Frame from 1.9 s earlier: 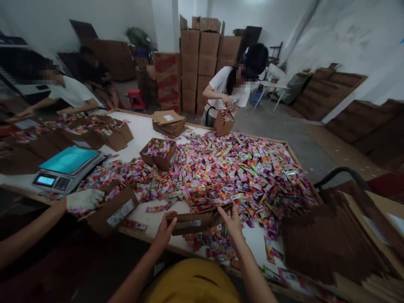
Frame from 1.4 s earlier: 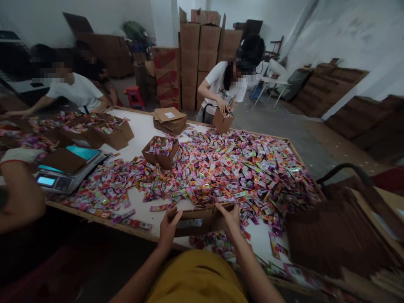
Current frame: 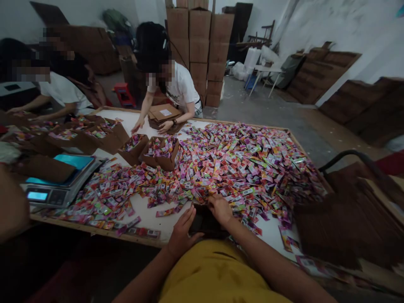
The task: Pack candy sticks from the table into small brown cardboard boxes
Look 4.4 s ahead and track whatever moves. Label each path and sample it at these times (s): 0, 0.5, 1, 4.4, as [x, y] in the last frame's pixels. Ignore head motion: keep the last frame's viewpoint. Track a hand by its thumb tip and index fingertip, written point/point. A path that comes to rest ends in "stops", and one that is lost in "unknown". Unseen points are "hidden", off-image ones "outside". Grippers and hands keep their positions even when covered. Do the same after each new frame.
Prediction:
small brown cardboard box with label: [203, 221] [212, 219] [214, 221] [223, 204]
left hand: [200, 234]/[195, 211] [202, 224]/[196, 212] [207, 224]/[209, 226] [211, 211]/[213, 215]
right hand: [209, 205]/[207, 202] [224, 211]/[218, 201] [219, 227]/[214, 220] [218, 212]/[216, 209]

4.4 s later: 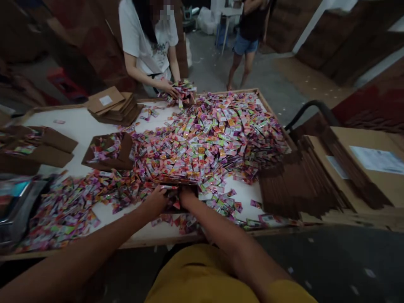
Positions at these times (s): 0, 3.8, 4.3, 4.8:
small brown cardboard box with label: [177, 195] [124, 154] stops
small brown cardboard box with label: hidden [388, 175] [360, 177] [330, 179]
right hand: [178, 202]/[178, 199] outside unknown

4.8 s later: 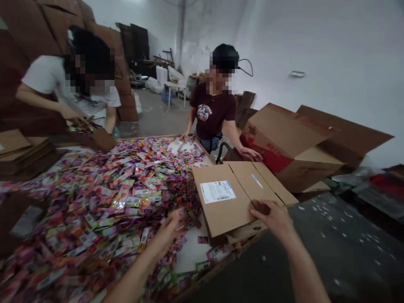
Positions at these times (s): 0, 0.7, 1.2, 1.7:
small brown cardboard box with label: [230, 196] outside outside outside
right hand: [251, 209]/[257, 202] [122, 250]/[139, 231] [107, 271]/[116, 249] outside/[92, 286]

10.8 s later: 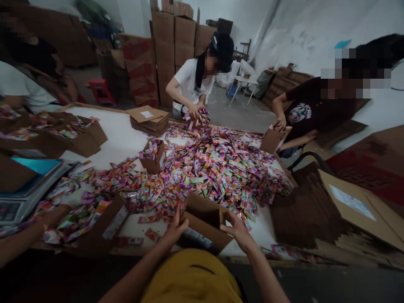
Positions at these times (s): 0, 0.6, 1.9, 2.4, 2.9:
small brown cardboard box with label: [203, 224] [195, 224] [146, 224] [205, 232] [209, 217]
left hand: [189, 221]/[184, 205] [185, 222]/[187, 209] [136, 223]/[129, 223] [195, 230]/[188, 231] [209, 218]/[201, 211]
right hand: [221, 227]/[222, 212] [207, 227]/[206, 219] unknown

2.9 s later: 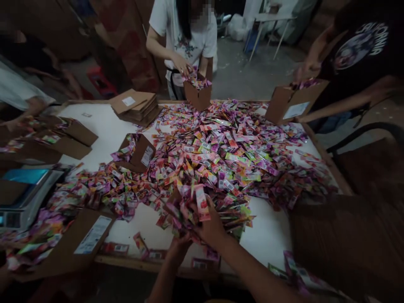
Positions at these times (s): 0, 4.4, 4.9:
small brown cardboard box with label: [193, 231] [142, 153] [142, 153]
small brown cardboard box with label: hidden outside [226, 258]
left hand: [190, 237]/[186, 222] [353, 270]/[328, 240] [194, 264]/[193, 251]

